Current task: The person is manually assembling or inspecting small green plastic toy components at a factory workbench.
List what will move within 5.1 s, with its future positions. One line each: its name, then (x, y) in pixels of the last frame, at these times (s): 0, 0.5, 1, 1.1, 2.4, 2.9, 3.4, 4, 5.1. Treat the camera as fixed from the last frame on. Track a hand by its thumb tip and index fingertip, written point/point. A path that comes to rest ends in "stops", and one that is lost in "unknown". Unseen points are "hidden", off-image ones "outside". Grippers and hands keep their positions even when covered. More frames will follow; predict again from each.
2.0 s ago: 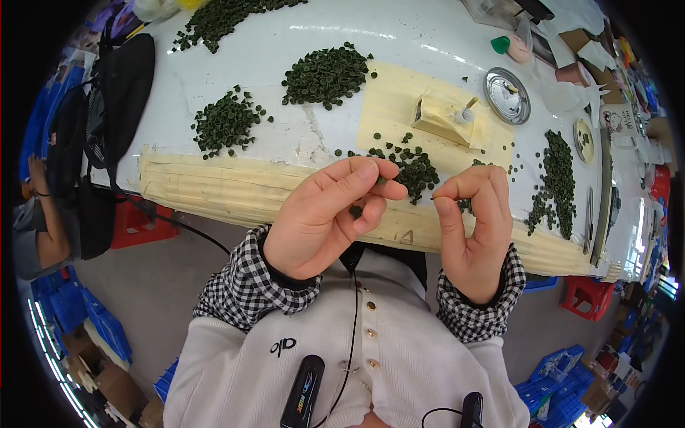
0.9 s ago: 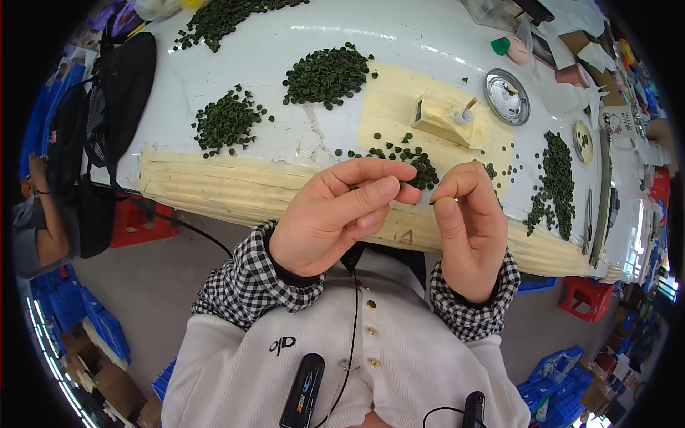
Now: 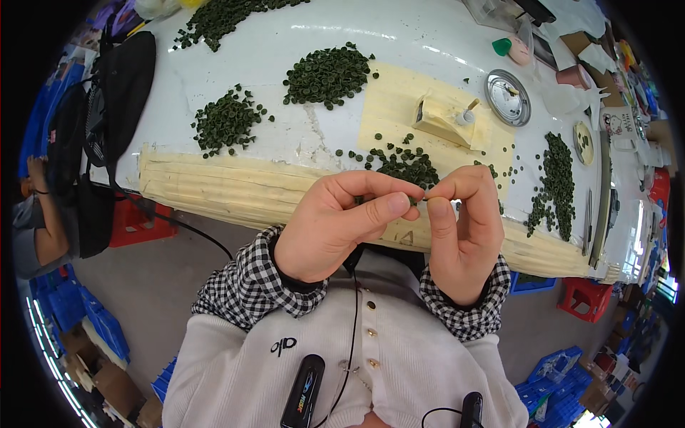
small green plastic cone: (412, 200) (411, 200) (412, 218) (413, 222) (414, 208) (411, 209) (411, 206) (409, 202) hidden
small green plastic disc: (426, 199) (416, 201) (415, 218) (416, 222) hidden hidden hidden hidden hidden
left hand: (396, 201)/(413, 192) (398, 209)/(408, 190) (402, 225)/(410, 206) (399, 226)/(407, 207) (395, 220)/(400, 212) (395, 220)/(396, 215) (397, 214)/(402, 203) (393, 210)/(399, 199) (369, 177)/(376, 163)
right hand: (427, 198)/(435, 195) (418, 207)/(427, 199) (416, 227)/(425, 214) (415, 226)/(424, 213) (422, 216)/(424, 202) (417, 218)/(422, 209) (419, 213)/(420, 201) (415, 212)/(418, 197) (488, 193)/(496, 187)

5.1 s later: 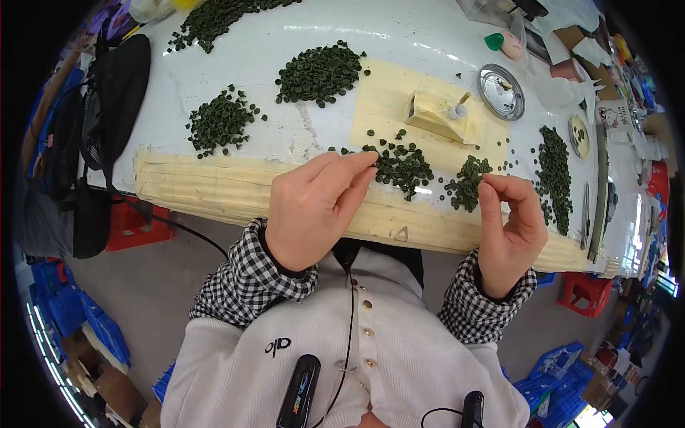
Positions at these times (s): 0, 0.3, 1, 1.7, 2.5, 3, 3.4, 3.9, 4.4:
small green plastic cone: hidden hidden hidden hidden (402, 189) (402, 195) (403, 200) (403, 205) (401, 207)
small green plastic disc: hidden (458, 202) (505, 190) (477, 193) (437, 197) (425, 197) (418, 200) (407, 206) (404, 208)
left hand: (362, 173)/(368, 159) (325, 155)/(345, 147) (332, 160)/(366, 159) (371, 173)/(405, 181) (383, 186)/(407, 179) (385, 186)/(400, 184) (389, 196)/(405, 201) (385, 192)/(407, 204) (382, 189)/(402, 205)
right hand: (483, 187)/(490, 181) (469, 208)/(477, 201) (503, 197)/(510, 189) (450, 204)/(454, 194) (436, 206)/(437, 195) (428, 205)/(434, 197) (421, 206)/(431, 198) (415, 213)/(421, 201) (416, 216)/(420, 203)

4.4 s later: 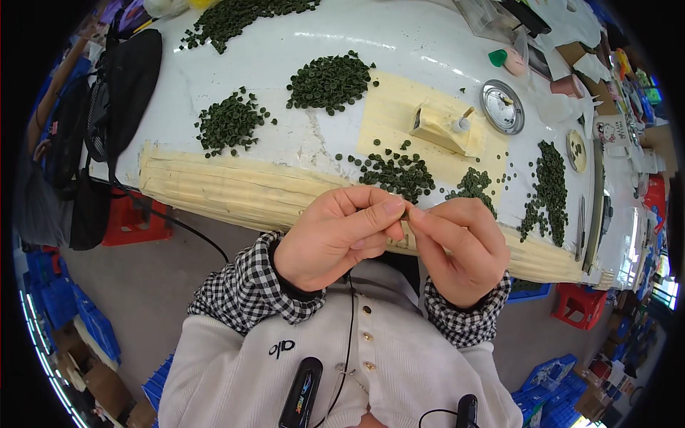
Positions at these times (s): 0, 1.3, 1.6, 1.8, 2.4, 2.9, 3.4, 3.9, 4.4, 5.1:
handful of green plastic pieces: hidden hidden hidden hidden hidden hidden (330, 173) (356, 198) hidden hidden
left hand: (387, 196)/(406, 212) (402, 223)/(407, 220) (398, 228)/(406, 219) (398, 224)/(406, 215) (394, 218)/(402, 207) (377, 195)/(381, 181) (333, 155)/(346, 134) (362, 164)/(391, 159) (380, 186)/(409, 174) (382, 200)/(402, 186)
right hand: (418, 224)/(423, 211) (424, 226)/(427, 213) (423, 224)/(426, 210) (419, 223)/(421, 209) (413, 224)/(418, 209) (432, 206)/(435, 195) (437, 203)/(437, 186) (434, 207)/(438, 189) (428, 213)/(433, 199) (420, 222)/(430, 210)

